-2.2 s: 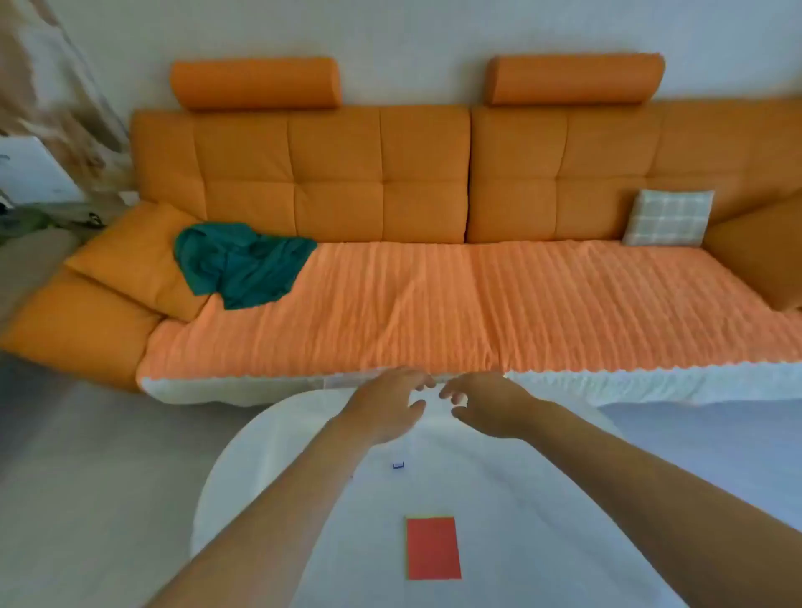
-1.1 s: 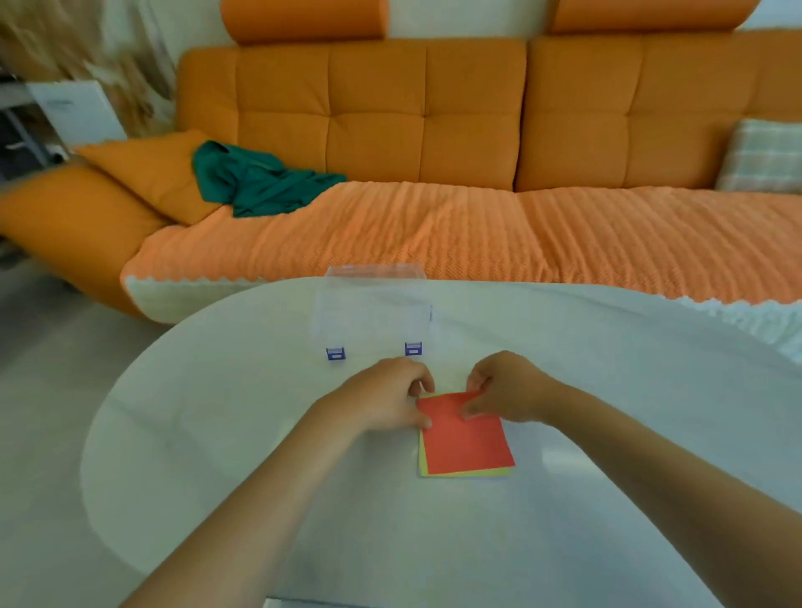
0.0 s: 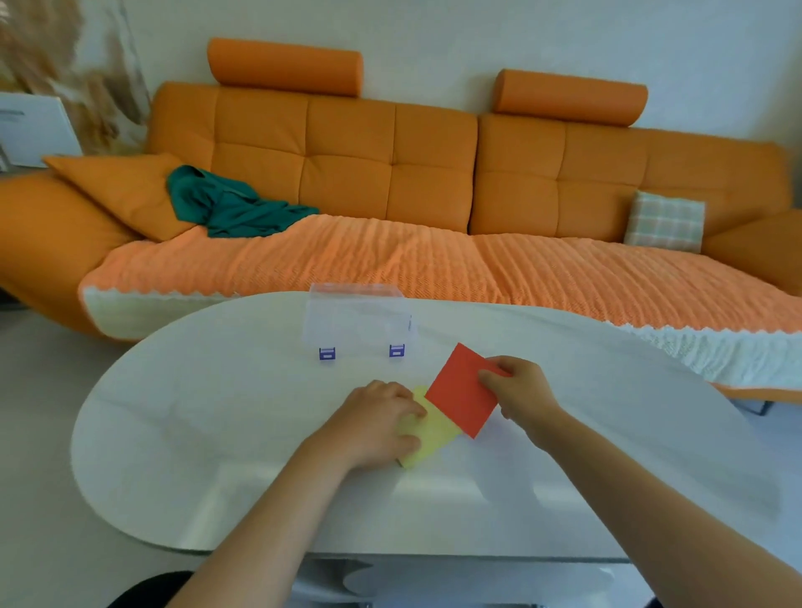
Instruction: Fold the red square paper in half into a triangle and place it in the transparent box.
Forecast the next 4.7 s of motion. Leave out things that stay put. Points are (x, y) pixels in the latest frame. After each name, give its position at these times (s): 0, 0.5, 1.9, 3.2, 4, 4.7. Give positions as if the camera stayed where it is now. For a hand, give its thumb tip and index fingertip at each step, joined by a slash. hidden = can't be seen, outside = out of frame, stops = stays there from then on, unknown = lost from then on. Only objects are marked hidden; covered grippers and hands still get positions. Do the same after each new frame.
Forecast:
red square paper: (466, 390) (462, 374) (453, 368) (456, 380) (458, 397) (463, 402)
yellow square paper stack: (425, 429) (355, 397) stops
left hand: (417, 438)/(426, 408) (408, 402)/(437, 360) (433, 373)/(445, 360) (436, 377)/(448, 368) (431, 385)/(442, 380) (440, 411)/(451, 414)
right hand: (486, 375)/(475, 375) (476, 371)/(474, 349) (450, 373)/(442, 372) (454, 373)/(439, 380) (452, 388)/(449, 408) (438, 397)/(447, 408)

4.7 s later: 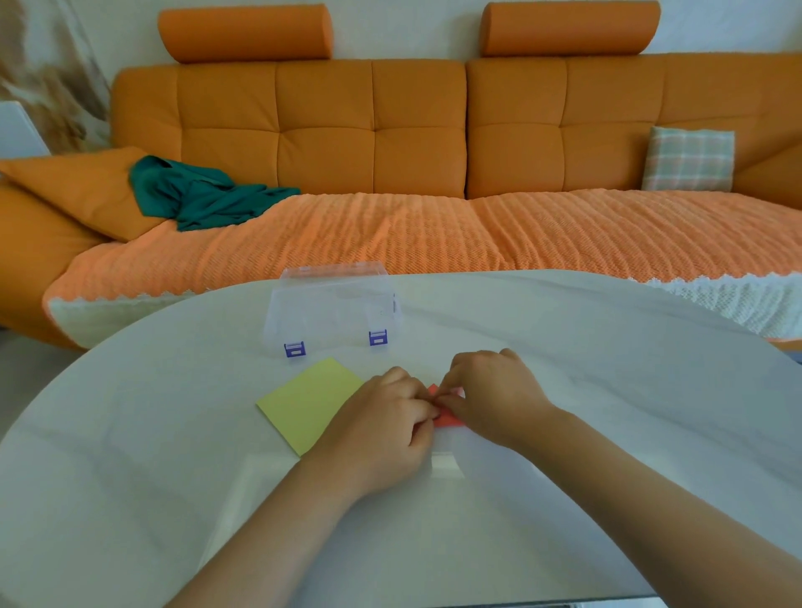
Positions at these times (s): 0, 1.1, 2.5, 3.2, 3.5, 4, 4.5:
red square paper: (442, 409) (437, 410) (430, 412) (440, 419) (436, 403) (424, 425) (420, 424)
left hand: (428, 411)/(446, 412) (436, 459)/(454, 430) (434, 455)/(436, 437) (429, 424)/(447, 403) (433, 406)/(443, 406) (416, 396)/(424, 406) (413, 397)/(413, 410)
right hand: (428, 391)/(442, 403) (462, 447)/(441, 437) (460, 423)/(453, 433) (454, 427)/(452, 410) (443, 410)/(438, 406) (441, 391)/(433, 398) (441, 388)/(436, 397)

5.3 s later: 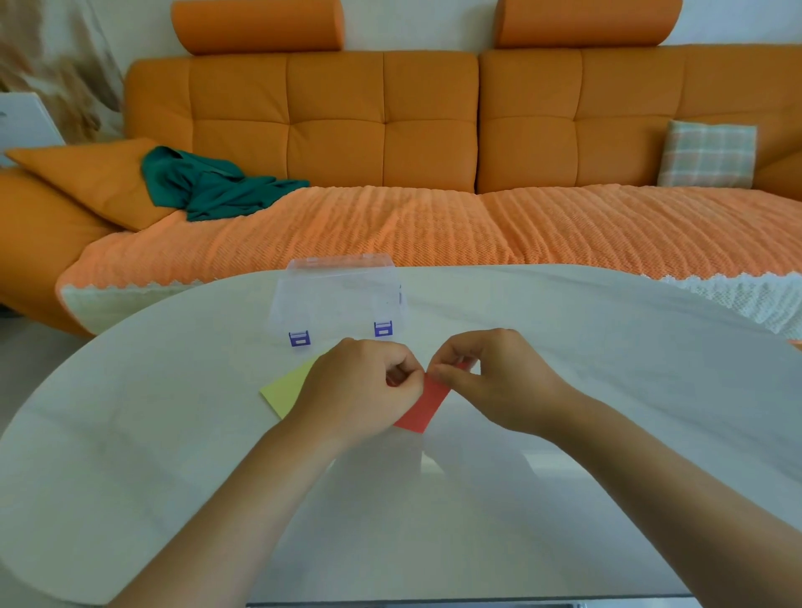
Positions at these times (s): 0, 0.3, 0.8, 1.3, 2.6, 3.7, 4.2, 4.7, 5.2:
red square paper: (425, 401) (431, 377) (435, 414) (448, 391) (427, 363) (438, 414) (439, 422) (444, 415) (448, 413)
left hand: (420, 371)/(423, 379) (387, 380)/(389, 388) (424, 377)/(435, 385) (425, 377)/(435, 380) (415, 349)/(415, 345) (418, 405)/(428, 405) (411, 408)/(445, 414) (433, 433)/(467, 415) (443, 442)/(461, 417)
right hand: (432, 367)/(429, 379) (459, 342)/(453, 354) (447, 370)/(442, 376) (444, 348)/(445, 327) (441, 350)/(436, 362) (443, 397)/(451, 404) (442, 401)/(442, 402) (455, 409)/(454, 407) (474, 394)/(467, 395)

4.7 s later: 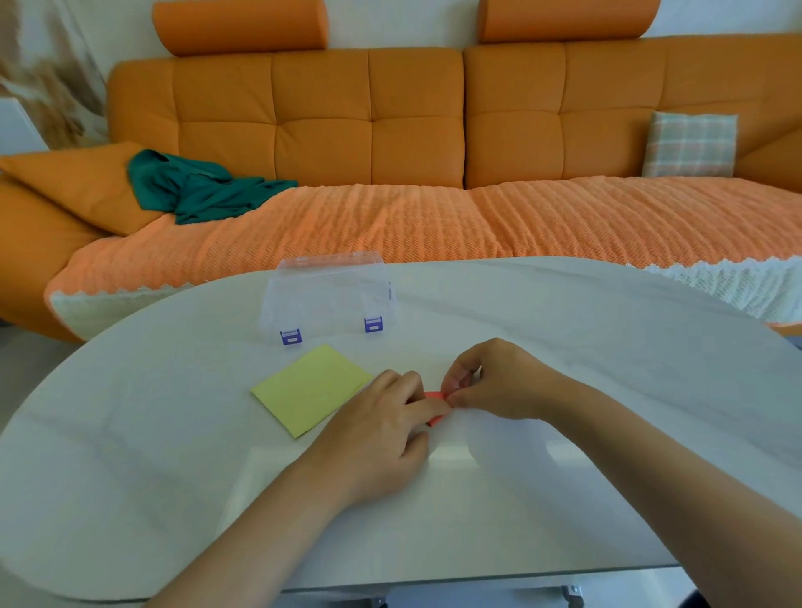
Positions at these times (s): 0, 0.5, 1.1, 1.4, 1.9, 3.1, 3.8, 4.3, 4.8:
red square paper: (434, 405) (438, 403) (443, 402) (438, 405) (434, 406) (422, 409) (415, 412) (412, 416) (403, 381)
left hand: (423, 423)/(456, 404) (433, 431)/(451, 407) (453, 429)/(465, 391) (456, 430)/(463, 397) (428, 454)/(442, 433) (424, 420)/(420, 409) (425, 424)/(421, 401) (413, 408)/(425, 380) (395, 359)/(405, 349)
right hand: (444, 399)/(444, 397) (463, 385)/(456, 385) (477, 377)/(462, 384) (449, 394)/(460, 383) (449, 393)/(460, 384) (423, 411)/(425, 401) (427, 431)/(429, 412) (414, 415)/(423, 406) (422, 362)/(416, 366)

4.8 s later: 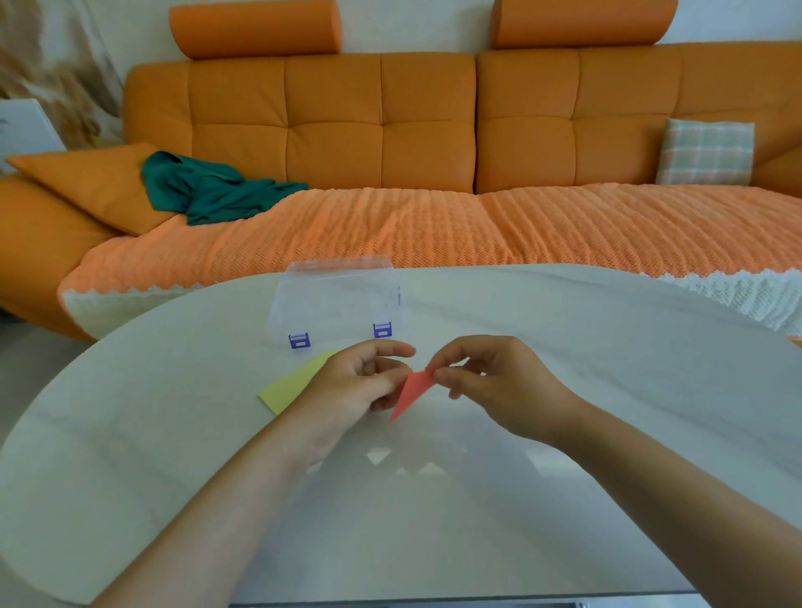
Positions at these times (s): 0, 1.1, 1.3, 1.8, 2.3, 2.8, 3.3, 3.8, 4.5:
red square paper: (412, 390) (409, 388) (411, 391) (420, 391) (419, 389) (439, 373) (370, 344) (307, 296) (320, 310)
left hand: (404, 367)/(415, 357) (391, 368)/(396, 372) (391, 372)/(398, 374) (387, 377)/(395, 382) (411, 367)/(424, 372) (393, 394)/(402, 406) (353, 349)/(354, 367) (259, 320)/(254, 310) (269, 325)/(270, 308)
right hand: (433, 371)/(426, 375) (463, 371)/(462, 380) (452, 356)/(450, 368) (436, 364)/(436, 379) (438, 363)/(429, 374) (447, 332)/(441, 351) (390, 342)/(385, 354) (323, 293)/(323, 293) (339, 299)/(335, 305)

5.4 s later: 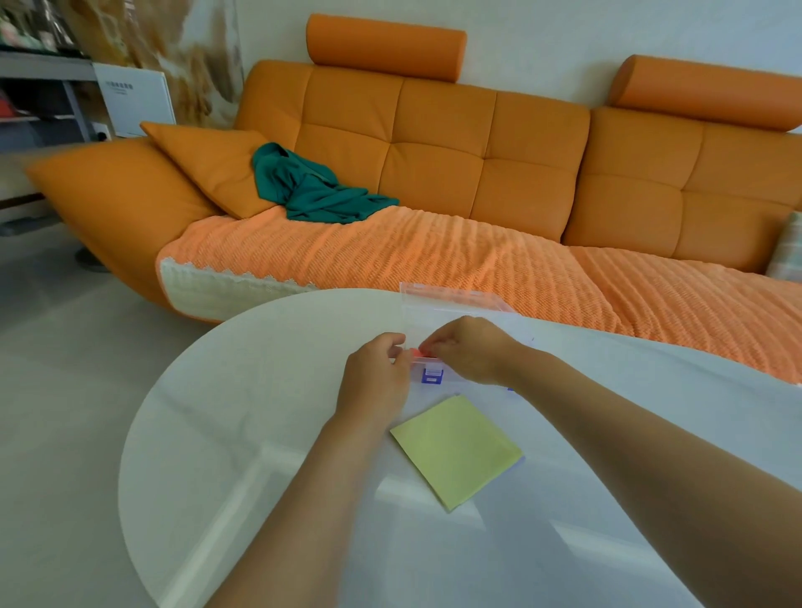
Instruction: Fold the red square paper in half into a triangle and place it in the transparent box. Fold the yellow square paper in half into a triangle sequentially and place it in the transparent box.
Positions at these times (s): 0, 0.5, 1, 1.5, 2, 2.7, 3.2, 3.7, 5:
red square paper: (422, 353) (418, 356) (429, 360) (423, 357) (425, 318) (436, 346) (440, 353) (447, 361) (453, 364)
left hand: (402, 346)/(400, 334) (410, 347)/(403, 329) (401, 367)/(414, 330) (402, 362)/(415, 340) (414, 312)/(421, 330) (421, 360)/(398, 342) (402, 359)/(397, 344) (405, 348)/(407, 336) (432, 437)/(431, 390)
right hand: (432, 343)/(424, 359) (423, 351)/(434, 380) (469, 336)/(448, 340) (430, 347)/(428, 348) (451, 302)/(466, 319) (447, 343)/(444, 340) (452, 353)/(451, 353) (468, 344)/(462, 353) (467, 469)/(465, 414)

